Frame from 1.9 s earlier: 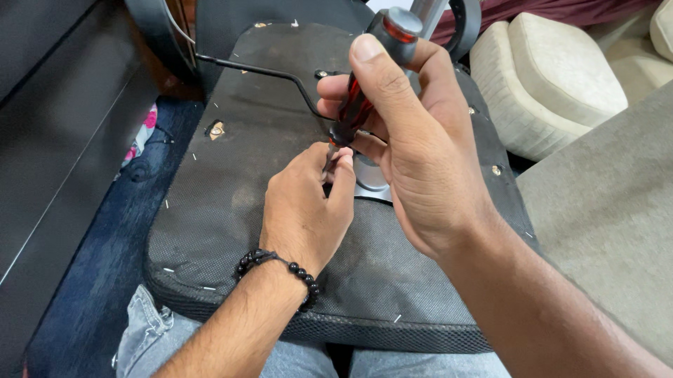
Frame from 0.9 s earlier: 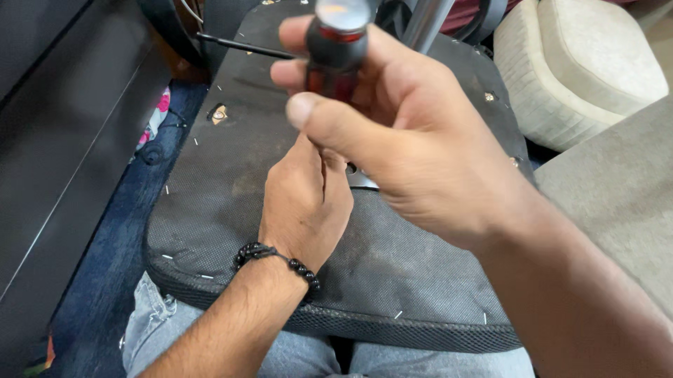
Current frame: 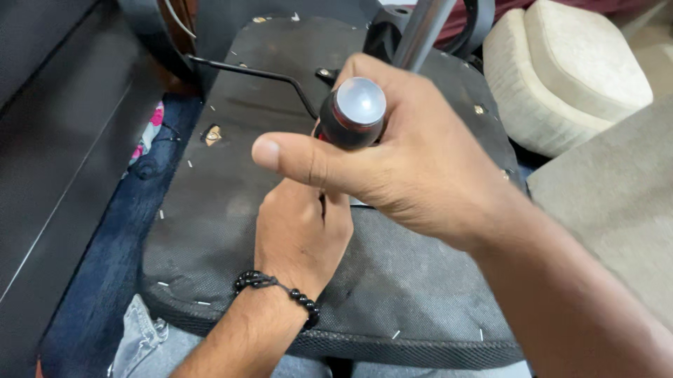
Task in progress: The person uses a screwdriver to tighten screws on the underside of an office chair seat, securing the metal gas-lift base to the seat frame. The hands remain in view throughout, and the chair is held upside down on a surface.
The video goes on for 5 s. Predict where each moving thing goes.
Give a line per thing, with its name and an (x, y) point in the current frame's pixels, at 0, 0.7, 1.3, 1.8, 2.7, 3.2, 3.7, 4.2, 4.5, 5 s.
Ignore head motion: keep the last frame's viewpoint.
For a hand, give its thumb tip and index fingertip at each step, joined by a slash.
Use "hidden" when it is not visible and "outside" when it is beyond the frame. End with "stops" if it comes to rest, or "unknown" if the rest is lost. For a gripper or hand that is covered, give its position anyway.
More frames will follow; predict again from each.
red and black screwdriver: (345, 121) (340, 133) (370, 118) (366, 114) (369, 115) (378, 116) (378, 116) (383, 116) (348, 117) (324, 127)
left hand: (337, 173)/(335, 168) (338, 173)/(335, 193) (340, 172)/(338, 187) (340, 168)/(337, 181) (342, 170)/(334, 183) (341, 177)/(338, 176) (343, 174)/(340, 173) (344, 172)/(335, 178) (338, 165)/(331, 174) (341, 161)/(327, 188)
right hand: (276, 157)/(342, 146) (268, 175)/(320, 159) (314, 101)/(327, 162) (305, 97)/(319, 165) (316, 107)/(327, 99) (315, 87)/(318, 140) (320, 84)/(315, 135) (354, 65)/(367, 145) (348, 88)/(368, 67) (318, 79)/(318, 66)

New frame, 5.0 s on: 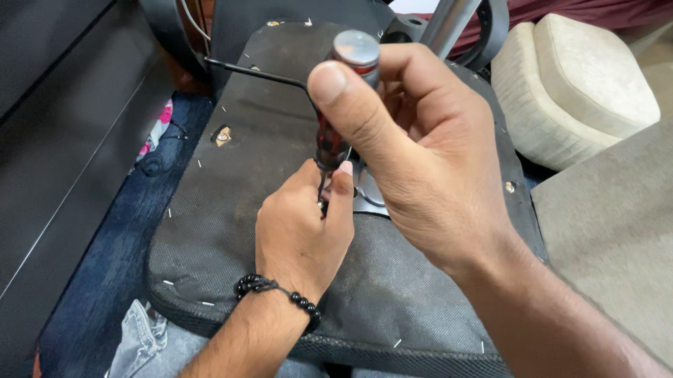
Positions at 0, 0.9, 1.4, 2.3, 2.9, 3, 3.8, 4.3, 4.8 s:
red and black screwdriver: (333, 131) (382, 115) (343, 105) (374, 112) (344, 114) (349, 114) (351, 121) (348, 110) (345, 113)
left hand: (348, 165)/(332, 191) (355, 173)/(343, 172) (349, 171)/(336, 181) (359, 180)/(346, 175) (353, 173)/(339, 185) (357, 173)/(342, 180) (356, 173)/(338, 186) (351, 172)/(343, 172) (349, 174)/(342, 171)
right hand: (332, 84)/(331, 71) (427, 54)/(400, 30) (367, 33)/(321, 19) (422, 10)/(372, 37) (333, 9)/(365, 39) outside/(362, 40) (314, 17)/(358, 56) (391, 9)/(320, 54) (350, 38)/(327, 28)

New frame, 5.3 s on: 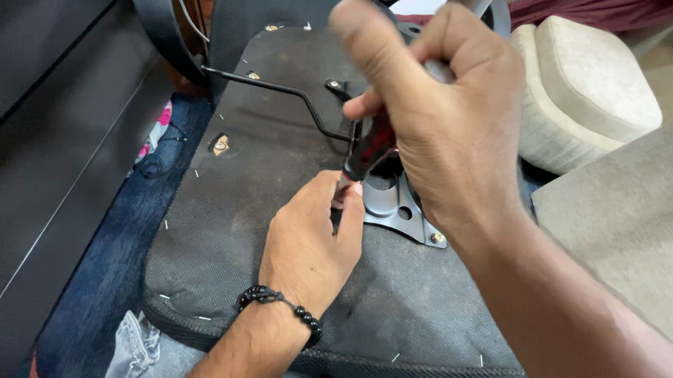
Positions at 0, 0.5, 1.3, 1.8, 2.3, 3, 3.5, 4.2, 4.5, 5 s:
red and black screwdriver: (376, 142) (382, 127) (400, 108) (328, 125) (367, 142) (360, 116) (382, 118) (366, 114) (376, 128) (335, 123)
left hand: (357, 189)/(349, 188) (359, 188)/(351, 182) (357, 191)/(344, 194) (349, 185)/(338, 164) (357, 196)/(346, 188) (354, 191)/(343, 179) (358, 195)/(340, 191) (354, 192)/(339, 183) (349, 199)/(333, 180) (335, 183)/(326, 179)
right hand: (351, 28)/(387, 77) outside/(379, 82) (353, 39)/(360, 79) (282, 80)/(310, 93) (360, 67)/(390, 103) (376, 46)/(324, 66) (417, 9)/(372, 142) outside/(354, 114) (379, 17)/(359, 109) (327, 15)/(332, 75)

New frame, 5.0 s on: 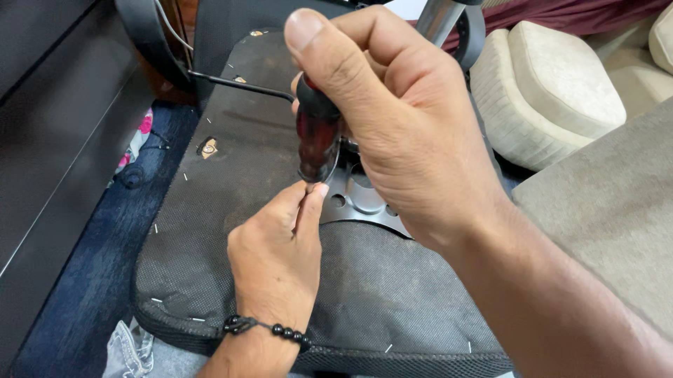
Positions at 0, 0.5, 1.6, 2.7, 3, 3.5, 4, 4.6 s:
red and black screwdriver: (318, 131) (320, 136) (384, 124) (358, 139) (369, 126) (345, 91) (383, 114) (343, 103)
left hand: (320, 189)/(311, 185) (337, 181)/(304, 193) (362, 126)/(368, 110) (232, 47)/(301, 29) (322, 103)/(374, 104) (342, 93)/(324, 116) (284, 63)/(388, 95) (397, 93)/(326, 93)
right hand: (303, 30)/(312, 86) (305, 44)/(323, 37) outside/(390, 10) (397, 17)/outside outside (380, 25)/(353, 33) (433, 4)/(333, 13) (434, 30)/(360, 47)

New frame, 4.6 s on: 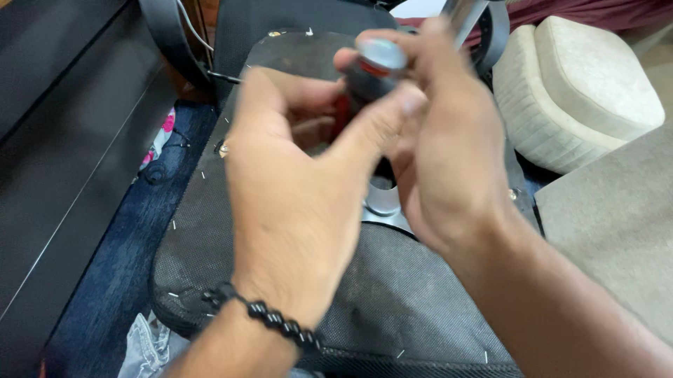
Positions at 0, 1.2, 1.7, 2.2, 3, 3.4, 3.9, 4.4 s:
red and black screwdriver: (357, 105) (416, 161) (381, 133) (360, 123) (374, 134) (395, 129) (377, 127) (372, 139)
left hand: (413, 95)/(340, 95) (338, 206)/(335, 192) (331, 204)/(327, 193) (331, 207)/(325, 198) (332, 206)/(320, 206) (338, 208)/(325, 200) (336, 201)/(320, 199) (336, 209)/(321, 200)
right hand: (454, 28)/(376, 47) (352, 175)/(352, 158) (329, 172)/(343, 154) (337, 188)/(330, 179) (325, 195)/(326, 175) (349, 173)/(361, 171) (336, 183)/(350, 173) (332, 187)/(348, 175)

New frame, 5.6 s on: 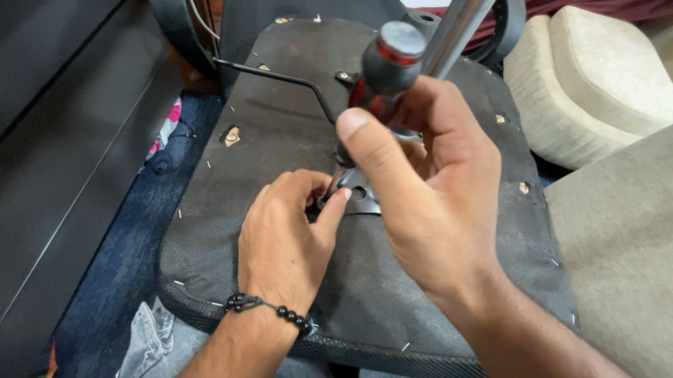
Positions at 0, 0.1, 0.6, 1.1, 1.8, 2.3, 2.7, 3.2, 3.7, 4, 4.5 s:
red and black screwdriver: (373, 105) (381, 105) (394, 141) (380, 118) (386, 129) (377, 116) (376, 124) (334, 106) (367, 130) (389, 125) (349, 132)
left hand: (344, 193)/(327, 193) (342, 193)/(334, 182) (350, 188)/(333, 185) (341, 184)/(334, 176) (343, 193)/(342, 170) (350, 179)/(317, 186) (343, 193)/(339, 177) (341, 173)/(326, 173) (341, 190)/(330, 178) (347, 189)/(340, 190) (349, 182)/(323, 190)
right hand: (361, 131)/(375, 95) (380, 108)/(411, 47) (446, 54)/(425, 129) outside/(381, 55) outside/(403, 85) (437, 21)/(410, 51) (397, 17)/(364, 101) (363, 48)/(352, 54) (280, 96)/(293, 74) (388, 27)/(382, 116) outside/(344, 89)

